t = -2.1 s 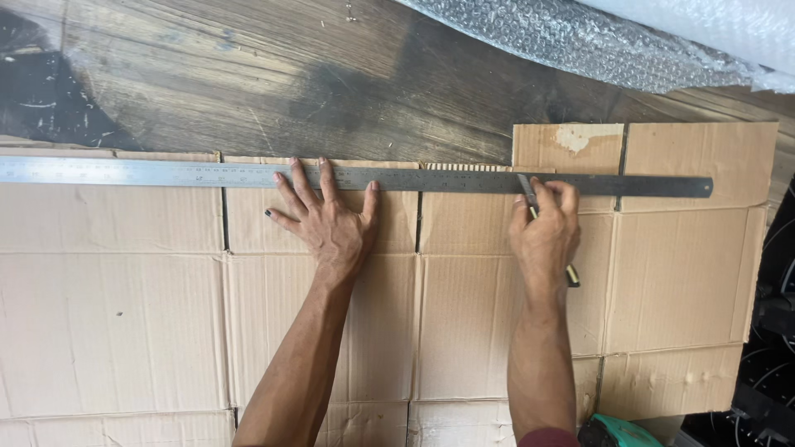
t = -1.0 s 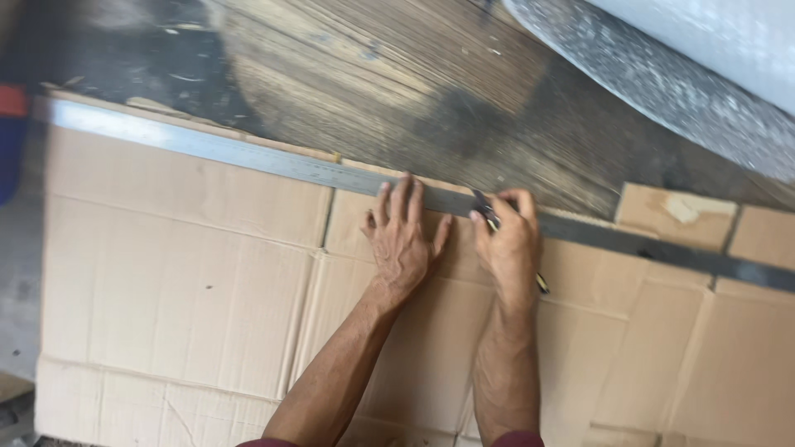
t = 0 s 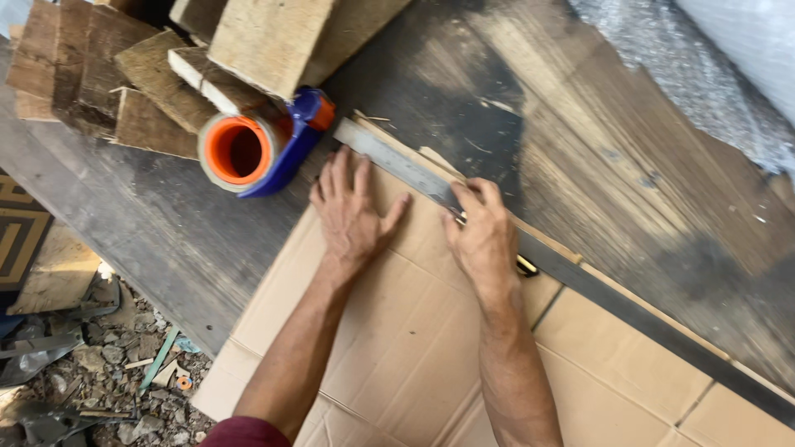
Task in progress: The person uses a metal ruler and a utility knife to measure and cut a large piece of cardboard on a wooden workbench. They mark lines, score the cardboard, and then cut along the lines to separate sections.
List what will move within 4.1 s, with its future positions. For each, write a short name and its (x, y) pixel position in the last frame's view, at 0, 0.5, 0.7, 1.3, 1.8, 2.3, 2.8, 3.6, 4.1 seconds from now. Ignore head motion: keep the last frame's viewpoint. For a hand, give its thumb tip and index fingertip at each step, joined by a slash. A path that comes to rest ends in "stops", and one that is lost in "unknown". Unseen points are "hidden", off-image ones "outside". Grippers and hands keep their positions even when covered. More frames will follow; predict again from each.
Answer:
long metal ruler: (590, 287) (545, 253) (546, 253) (591, 281) (647, 323) (695, 352) (706, 360) (681, 350) (650, 329)
yellow and black utility knife: (491, 242) (484, 234) (485, 235) (556, 279) (747, 438) outside outside outside outside
left hand: (409, 198)/(366, 160) (406, 194)/(370, 158) (406, 195)/(367, 159) (423, 208)/(396, 182) (694, 394)/(700, 363) outside/(779, 430) outside/(779, 416) outside/(765, 414) outside/(751, 405)
right hand: (445, 215)/(450, 186) (442, 208)/(449, 186) (440, 208)/(448, 188) (515, 238)/(525, 221) (720, 388)/(739, 375) outside outside outside outside

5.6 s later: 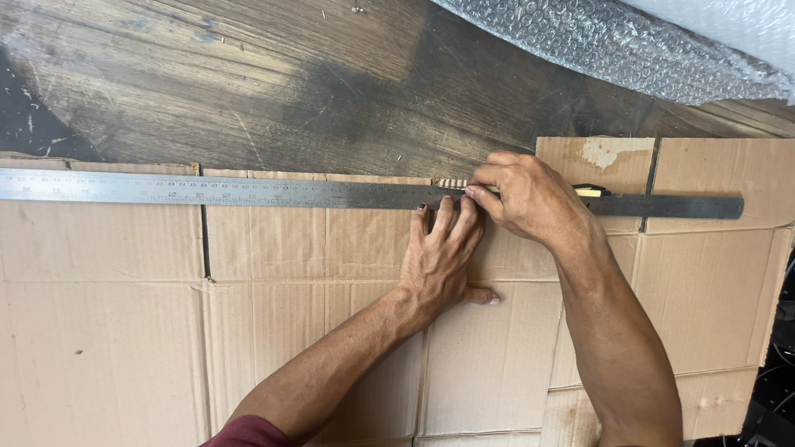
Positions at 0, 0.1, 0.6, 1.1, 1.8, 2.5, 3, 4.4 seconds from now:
long metal ruler: (342, 195) (343, 194) (346, 196) (350, 194) (354, 193) (354, 194) (351, 192) (266, 185)
yellow and black utility knife: (553, 190) (558, 188) (593, 193) (630, 200) (627, 200) (685, 208) (695, 208) (344, 194)
left hand: (494, 301)/(476, 217) (493, 300)/(476, 215) (497, 303)/(478, 211) (502, 297)/(483, 208) (545, 313)/(530, 216) (521, 306)/(530, 216) (512, 305)/(535, 208) (331, 292)/(287, 199)
right hand: (473, 190)/(478, 194) (480, 188)/(484, 194) (518, 191)/(523, 197) (552, 193)/(550, 196) (554, 192)/(556, 199) (605, 197)/(601, 200) (611, 199)/(615, 198) (277, 187)/(278, 181)

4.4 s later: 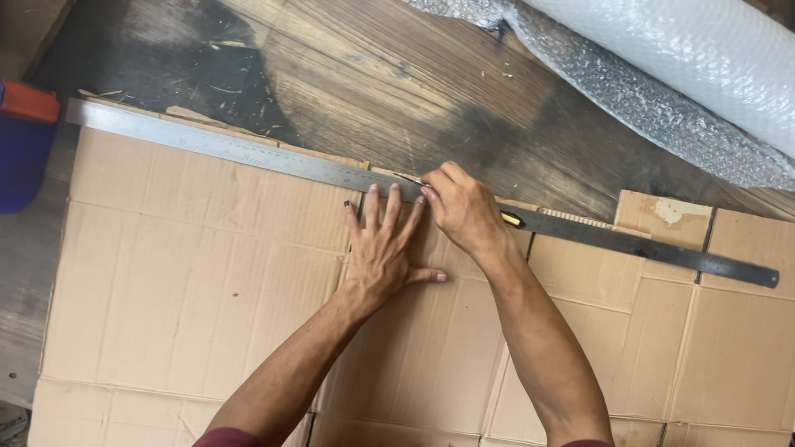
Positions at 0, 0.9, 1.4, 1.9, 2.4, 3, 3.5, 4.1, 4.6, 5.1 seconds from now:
long metal ruler: (410, 190) (344, 143) (361, 143) (407, 164) (486, 201) (501, 191) (504, 200) (619, 331) (565, 401) (517, 291)
yellow and black utility knife: (478, 206) (457, 195) (466, 190) (537, 210) (538, 210) (558, 214) (624, 237) (607, 284) (576, 275) (508, 238)
left hand: (445, 286)/(421, 204) (439, 285)/(415, 207) (437, 282)/(416, 207) (442, 282)/(422, 201) (497, 296)/(473, 218) (499, 294)/(476, 213) (501, 291)/(476, 210) (503, 308)/(476, 229) (436, 276)/(420, 231) (401, 231)/(383, 173)
right hand: (426, 192)/(424, 188) (403, 186)/(408, 187) (410, 181)/(413, 187) (487, 202)/(488, 207) (483, 199)/(486, 205) (503, 203)/(505, 211) (566, 221)/(562, 228) (554, 262)/(555, 239) (528, 272)/(533, 249) (466, 218)/(476, 199)

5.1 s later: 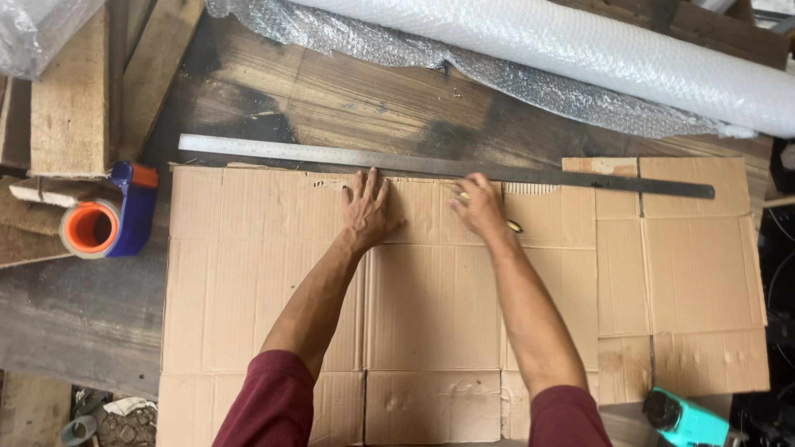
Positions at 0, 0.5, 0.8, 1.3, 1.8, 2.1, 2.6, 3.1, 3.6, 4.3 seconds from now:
long metal ruler: (445, 168) (322, 165) stops
yellow and black utility knife: (487, 210) (477, 212) (486, 218) (563, 164) (582, 82) (476, 185) (419, 307) (384, 303) (390, 324) (389, 321)
large flattened cardboard box: (370, 308) (360, 316) (352, 316) (407, 322) (505, 278) (527, 236) (492, 276) (492, 282) stops
left hand: (407, 218)/(385, 181) (397, 198)/(393, 192) (395, 198)/(389, 199) (417, 158)/(404, 175) (404, 87)/(417, 107) (389, 136)/(403, 148) (360, 255)/(360, 246) (378, 268)/(377, 263) (383, 267)/(384, 251) (380, 270)/(382, 260)
right hand: (452, 202)/(457, 187) (445, 198)/(449, 196) (446, 201)/(452, 197) (483, 142)/(517, 149) (492, 53)/(486, 39) (438, 162)/(443, 140) (408, 281)/(412, 267) (386, 283)/(390, 273) (389, 307)/(389, 301) (386, 309)/(387, 298)

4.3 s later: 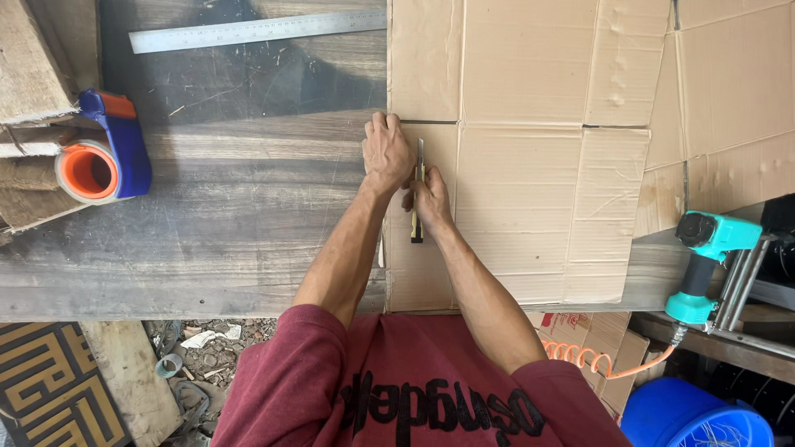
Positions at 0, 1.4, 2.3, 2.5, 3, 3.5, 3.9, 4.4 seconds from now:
yellow and black utility knife: (417, 194) (412, 174) (405, 180) (407, 178) (407, 188) (408, 191) stops
large flattened cardboard box: (519, 130) (513, 152) (515, 154) (517, 159) stops
left hand: (396, 144)/(396, 133) (391, 130)/(387, 141) (388, 135)/(391, 142) (387, 135)/(390, 142) (388, 135)/(388, 143) (389, 149)/(392, 155) stops
right hand: (413, 181)/(411, 172) (408, 170)/(407, 168) (399, 168)/(405, 168) (400, 167)/(407, 166) (400, 181)/(407, 179) stops

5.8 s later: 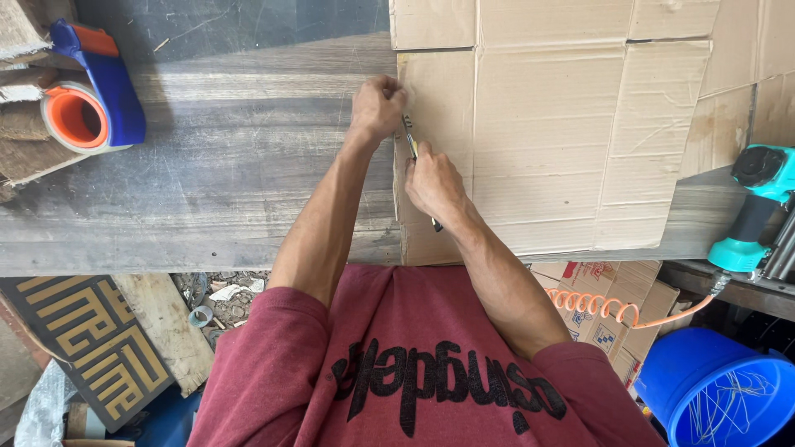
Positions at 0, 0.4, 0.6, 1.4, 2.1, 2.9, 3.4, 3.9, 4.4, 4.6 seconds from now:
yellow and black utility knife: (419, 168) (419, 169) (416, 164) (417, 191) (420, 199) (416, 189) (411, 194) (420, 204) (420, 210) (418, 216)
large flattened cardboard box: (547, 81) (546, 84) (547, 84) (548, 85) (546, 86) (551, 81) (551, 88) (558, 98) (554, 124) (549, 133)
left hand: (404, 89)/(402, 95) (398, 112)/(397, 111) (398, 119)/(396, 123) (398, 124)/(399, 126) (399, 148)/(400, 153) (401, 110)/(397, 120) (392, 153)/(393, 158) (398, 158)/(398, 164) (399, 157)/(389, 173) (397, 161)/(393, 173)
right hand: (410, 162)/(419, 160) (412, 162)/(416, 164) (410, 152)/(413, 154) (411, 176)/(418, 176) (414, 187)/(418, 190) (406, 179)/(415, 179) (401, 180)/(409, 178) (415, 195)/(418, 190) (412, 202)/(417, 191) (410, 206)/(414, 194)

